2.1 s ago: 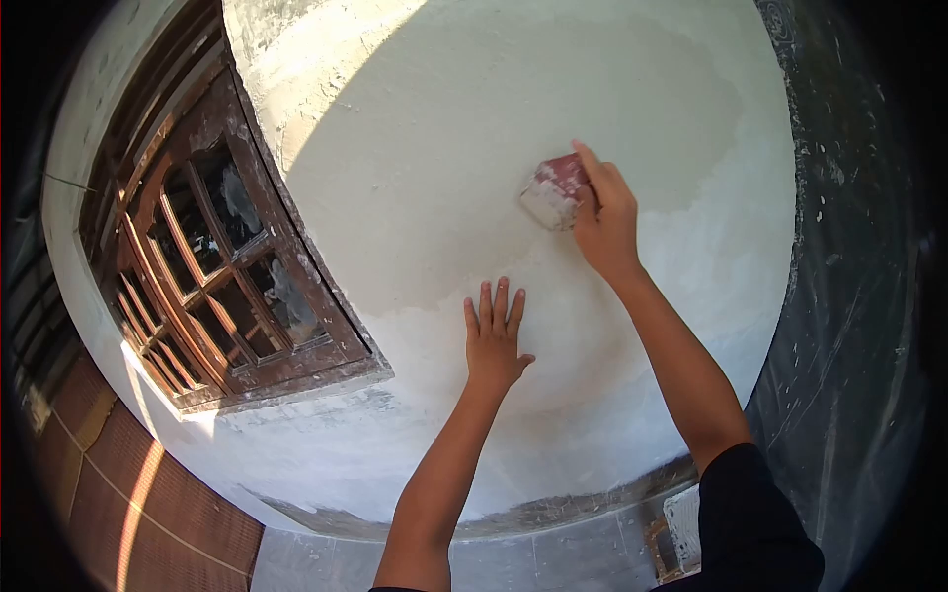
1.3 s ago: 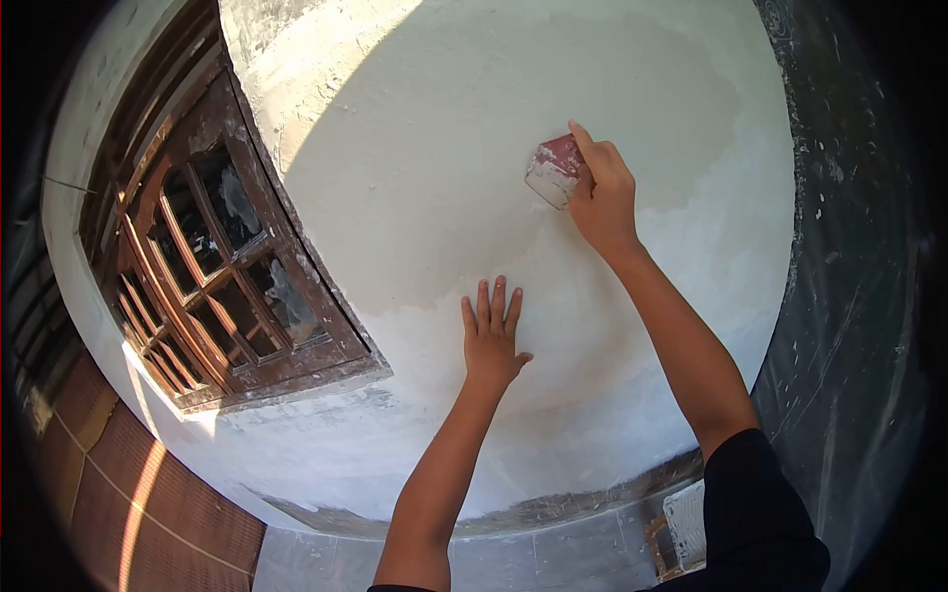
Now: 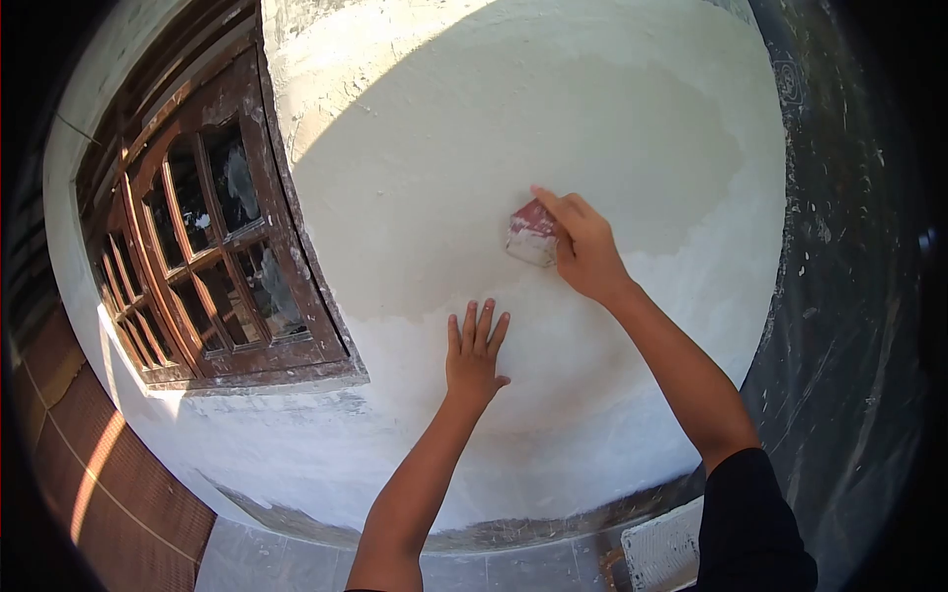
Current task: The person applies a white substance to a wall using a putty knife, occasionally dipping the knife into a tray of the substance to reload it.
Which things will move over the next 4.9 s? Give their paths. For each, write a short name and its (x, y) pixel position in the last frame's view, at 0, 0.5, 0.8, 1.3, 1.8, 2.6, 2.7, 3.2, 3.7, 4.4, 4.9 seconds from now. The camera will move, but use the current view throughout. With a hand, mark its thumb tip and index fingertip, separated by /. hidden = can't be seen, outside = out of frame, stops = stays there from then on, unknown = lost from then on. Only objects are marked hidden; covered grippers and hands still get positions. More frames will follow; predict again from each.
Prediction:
red plastic putty knife: (533, 232) (565, 208) (552, 217) (569, 229) (620, 314) (704, 467) (709, 479) (718, 517) (709, 526) stops
right hand: (568, 227)/(543, 184) (592, 214)/(572, 167) (585, 218)/(569, 172) (597, 235)/(595, 191) (640, 313)/(642, 282) (718, 464)/(721, 451) (723, 476)/(725, 466) (727, 518)/(726, 510) (717, 527)/(716, 517) stops

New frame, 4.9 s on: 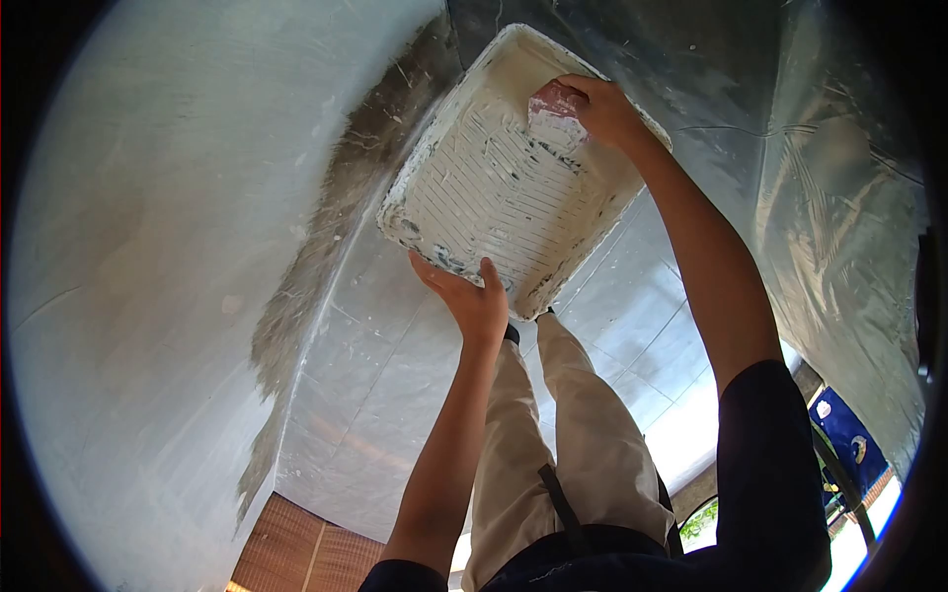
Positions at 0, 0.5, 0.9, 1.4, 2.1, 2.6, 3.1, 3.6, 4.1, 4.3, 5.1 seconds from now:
red plastic putty knife: (557, 114) (566, 123) (563, 129) (541, 173) hidden hidden hidden hidden hidden hidden hidden
right hand: (570, 98)/(558, 78) (577, 108)/(566, 89) (577, 114)/(567, 94) (553, 157)/(539, 140) unknown

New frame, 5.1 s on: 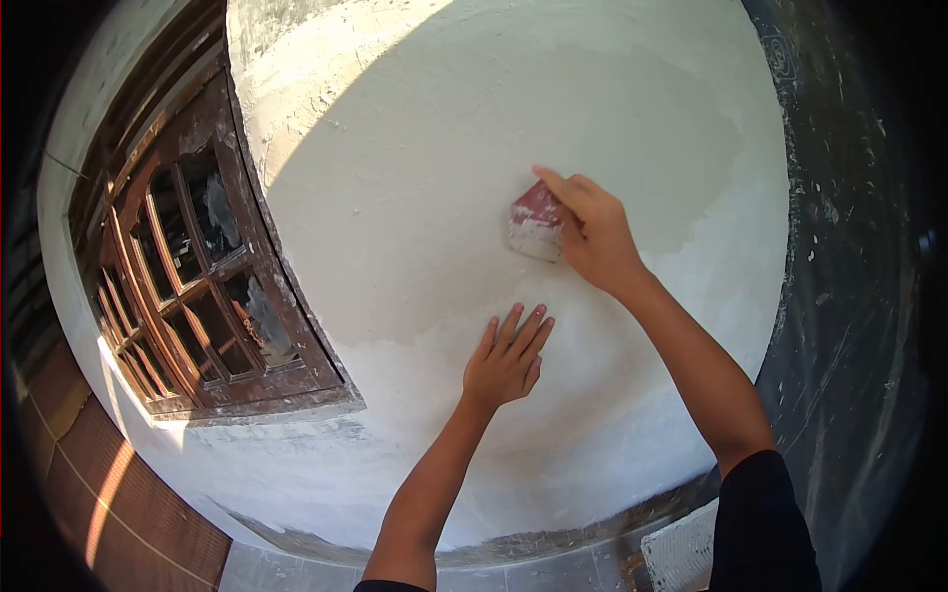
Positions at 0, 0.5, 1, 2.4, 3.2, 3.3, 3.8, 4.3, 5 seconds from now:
red plastic putty knife: (538, 221) (597, 217) (559, 246) (623, 241) (552, 253) (524, 259) (609, 249) (598, 252) (621, 255)
right hand: (579, 205)/(555, 161) (620, 226)/(631, 182) (589, 246)/(592, 205) (645, 249)/(665, 213) (583, 258)/(589, 214) (554, 259)/(551, 218) (634, 255)/(649, 219) (621, 258)/(641, 221) (643, 263)/(660, 224)

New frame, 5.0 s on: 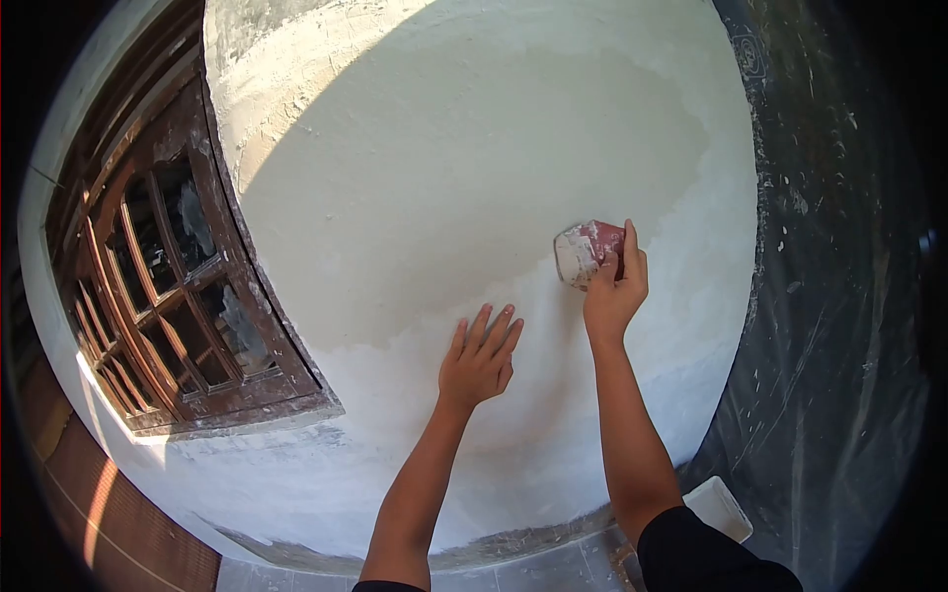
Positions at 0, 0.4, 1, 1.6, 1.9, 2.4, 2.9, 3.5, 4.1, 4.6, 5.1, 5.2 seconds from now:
red plastic putty knife: (590, 252) (609, 328) (681, 431) (716, 504) (727, 522) (723, 529) (722, 527) (719, 534) (712, 537) (686, 545) (664, 489) (658, 471)
left hand: (502, 353)/(517, 320) (545, 384)/(555, 355) (649, 484)/(651, 468) (671, 543)/(670, 527) (676, 560)/(675, 543) (671, 567)/(666, 547) (663, 565)/(646, 548) (663, 566)/(644, 550) (663, 566)/(646, 551) (654, 564)/(638, 549) (632, 513)/(625, 489) (627, 495)/(623, 469)
right hand: (612, 259)/(628, 220) (630, 326)/(636, 298) (695, 425)/(696, 411) (723, 501)/(723, 494) (736, 519)/(733, 509) (732, 525)/(731, 515) (731, 521)/(731, 513) (726, 528)/(726, 520) (719, 530)/(716, 525) (693, 538)/(689, 534) (677, 485)/(674, 476) (673, 468)/(670, 459)

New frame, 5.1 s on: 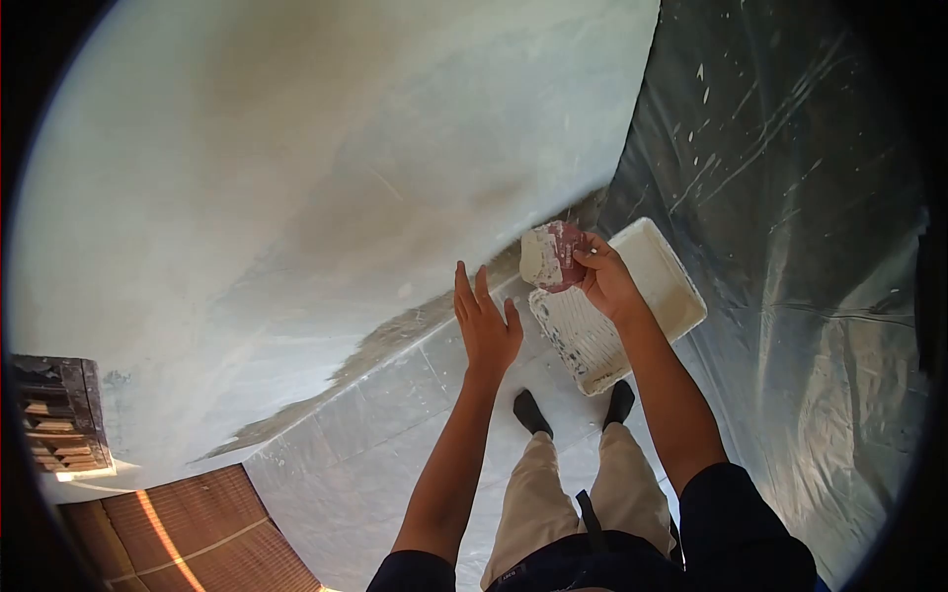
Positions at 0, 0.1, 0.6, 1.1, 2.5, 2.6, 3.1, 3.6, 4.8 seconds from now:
red plastic putty knife: (554, 256) (531, 233) (346, 102) (183, 30) (75, 114) (60, 150) hidden hidden hidden
left hand: (505, 302)/(479, 267) (480, 284)/(453, 243) (275, 213)/(239, 170) (124, 191)/(86, 160) unknown
right hand: (575, 249)/(569, 234) (557, 227)/(550, 209) (389, 103)/(372, 70) (209, 28)/outside (90, 165)/(64, 138) (87, 185)/(50, 167) unknown

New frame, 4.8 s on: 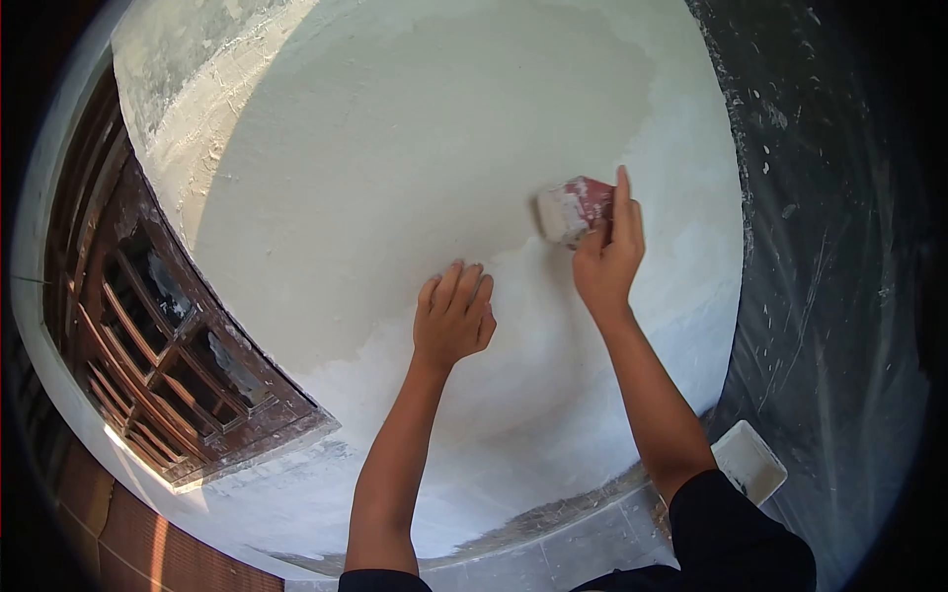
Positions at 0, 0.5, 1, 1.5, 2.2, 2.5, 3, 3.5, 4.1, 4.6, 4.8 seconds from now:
red plastic putty knife: (576, 210) (499, 230) (556, 215) (593, 212) (606, 199) (509, 223) (591, 206) (614, 199) (506, 230) (563, 220) (615, 233)
right hand: (603, 227)/(619, 167) (532, 239)/(521, 174) (586, 223)/(593, 168) (612, 228)/(637, 180) (623, 211)/(640, 162) (543, 226)/(535, 170) (618, 215)/(625, 165) (637, 214)/(654, 164) (539, 240)/(528, 183) (592, 228)/(592, 178) (639, 240)/(649, 195)

